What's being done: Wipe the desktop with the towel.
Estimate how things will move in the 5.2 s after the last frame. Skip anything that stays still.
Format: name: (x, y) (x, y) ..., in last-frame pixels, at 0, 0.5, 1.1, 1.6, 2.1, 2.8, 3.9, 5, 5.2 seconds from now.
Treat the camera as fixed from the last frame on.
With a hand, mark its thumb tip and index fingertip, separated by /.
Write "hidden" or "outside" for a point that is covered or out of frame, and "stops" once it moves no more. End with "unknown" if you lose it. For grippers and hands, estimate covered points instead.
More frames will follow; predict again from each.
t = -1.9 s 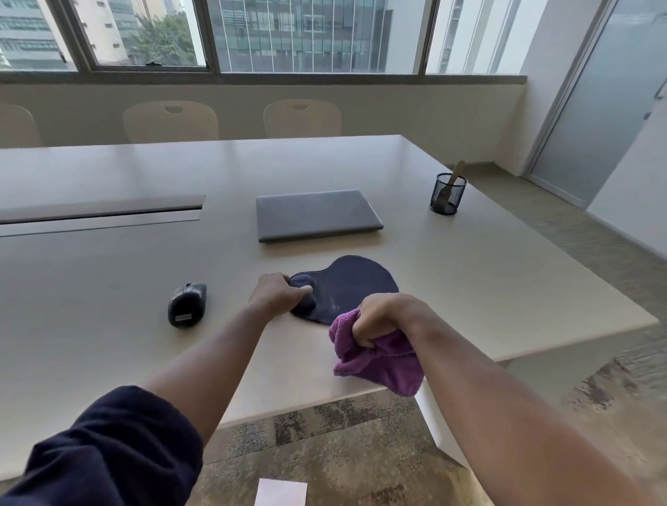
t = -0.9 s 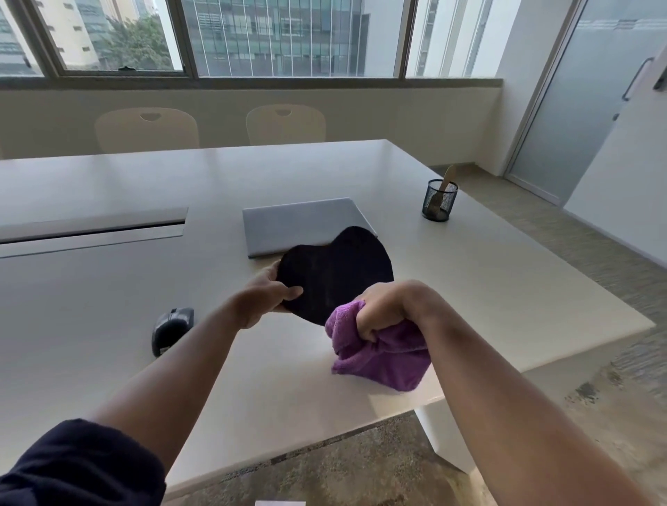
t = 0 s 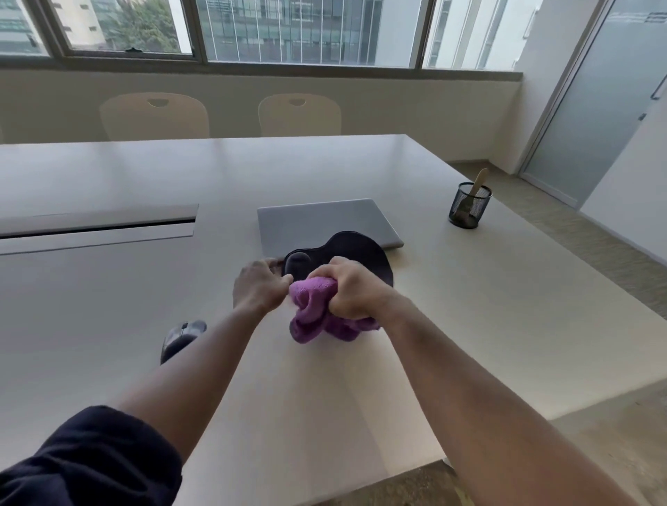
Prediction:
purple towel: (325, 313) (363, 341) (423, 361) (423, 363) (543, 416) (506, 361) (391, 373) (463, 414) (492, 393)
left hand: (291, 276)/(283, 263) (286, 311)/(282, 302) (290, 315)/(276, 297) (343, 344)/(327, 318) (344, 345)/(327, 320) (345, 344)/(328, 320) (228, 415)/(225, 389) (385, 381)/(387, 377) (441, 344)/(460, 354)
right hand: (331, 301)/(305, 285) (365, 320)/(336, 321) (424, 347)/(402, 351) (436, 360)/(414, 354) (541, 407)/(533, 413) (485, 358)/(491, 345) (377, 387)/(379, 343) (472, 403)/(442, 397) (501, 383)/(459, 356)

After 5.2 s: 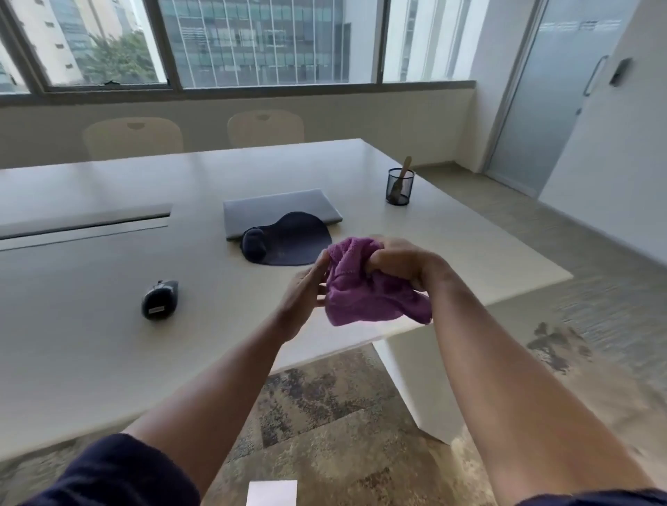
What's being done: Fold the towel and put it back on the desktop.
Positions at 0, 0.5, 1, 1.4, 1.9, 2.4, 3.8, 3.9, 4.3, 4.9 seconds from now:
purple towel: (367, 286) (382, 252) (383, 228) (390, 203) (391, 201) (398, 194) (390, 186) (388, 186) (380, 192) (378, 182)
left hand: (327, 254)/(348, 266) (366, 212)/(372, 229) (370, 181)/(366, 190) (363, 187)/(354, 173) (407, 180)/(394, 170) (388, 164)/(396, 163) (374, 164)/(371, 171) (371, 163)/(370, 172) (367, 161)/(373, 175) (356, 173)/(367, 173)
right hand: (369, 276)/(347, 267) (398, 203)/(388, 229) (418, 216)/(408, 211) (413, 163)/(410, 162) (405, 154)/(405, 162) (394, 147)/(414, 156) (461, 148)/(451, 144) (462, 147)/(452, 141) (427, 140)/(431, 140) (385, 141)/(386, 142)

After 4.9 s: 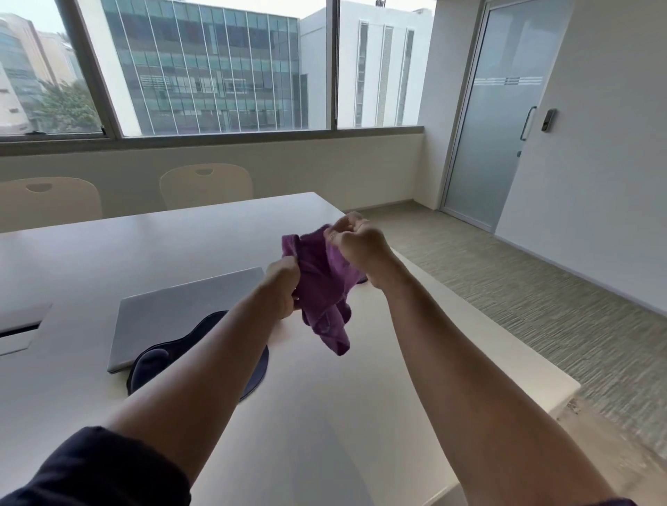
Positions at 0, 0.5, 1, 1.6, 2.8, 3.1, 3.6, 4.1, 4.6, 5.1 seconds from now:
purple towel: (323, 282) (336, 297) (325, 271) (316, 271) (325, 302) (324, 306) (348, 308) (410, 314) (407, 317) (401, 320)
left hand: (295, 267)/(310, 267) (312, 248)/(327, 255) (303, 248)/(314, 248) (267, 266)/(279, 263) (309, 253)/(317, 260) (303, 261)/(313, 266) (312, 268)/(331, 271) (367, 296)/(373, 298) (391, 293)/(375, 273) (397, 312)/(368, 291)
right hand: (327, 231)/(330, 233) (303, 252)/(312, 263) (357, 283)/(366, 282) (369, 260)/(370, 260) (348, 284)/(337, 318) (370, 271)/(361, 279) (366, 274)/(367, 265) (424, 274)/(424, 274) (405, 282)/(402, 278) (393, 302)/(388, 291)

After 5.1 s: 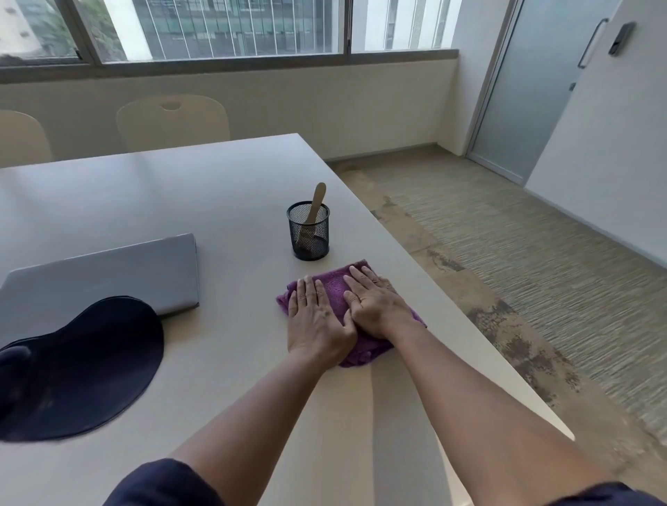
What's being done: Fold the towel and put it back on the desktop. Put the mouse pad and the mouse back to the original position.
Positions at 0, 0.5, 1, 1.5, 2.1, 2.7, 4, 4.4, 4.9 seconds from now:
dark blue mouse pad: (75, 370) (75, 370) (75, 370) (75, 370) (77, 371) (65, 396) outside outside outside
left hand: (344, 307)/(313, 276) (353, 307)/(317, 274) (307, 281)/(286, 247) (114, 306)/(115, 291) outside outside outside outside outside
right hand: (346, 291)/(345, 273) (356, 292)/(359, 273) (315, 265)/(318, 258) (192, 290)/(194, 288) (152, 330)/(158, 327) (150, 331)/(146, 337) (155, 428)/(153, 433) outside/(16, 433) outside

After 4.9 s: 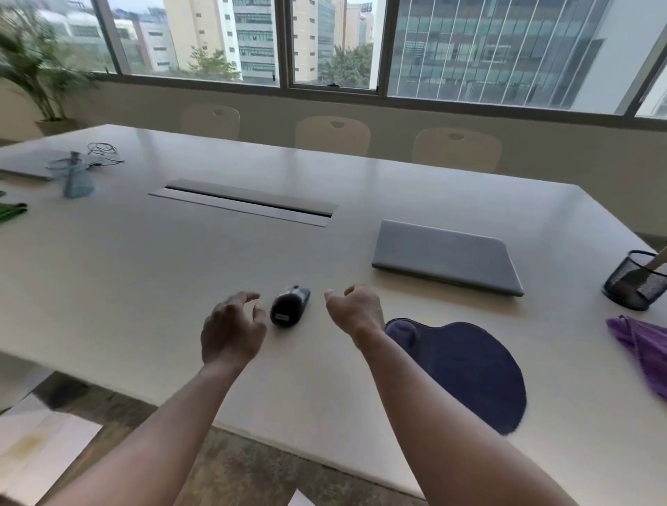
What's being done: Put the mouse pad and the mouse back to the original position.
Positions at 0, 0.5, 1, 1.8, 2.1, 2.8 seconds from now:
black computer mouse: (290, 306) (286, 306) (292, 311) (432, 324) (459, 347) (462, 374)
left hand: (256, 304)/(256, 296) (253, 323)/(247, 306) (253, 324)/(247, 305) (363, 320)/(362, 300) (373, 321)/(370, 301) (375, 315)/(369, 294)
right hand: (330, 288)/(344, 296) (273, 289)/(313, 286) (282, 292)/(316, 282) (411, 312)/(457, 310) (440, 334)/(487, 332) (462, 319)/(506, 329)

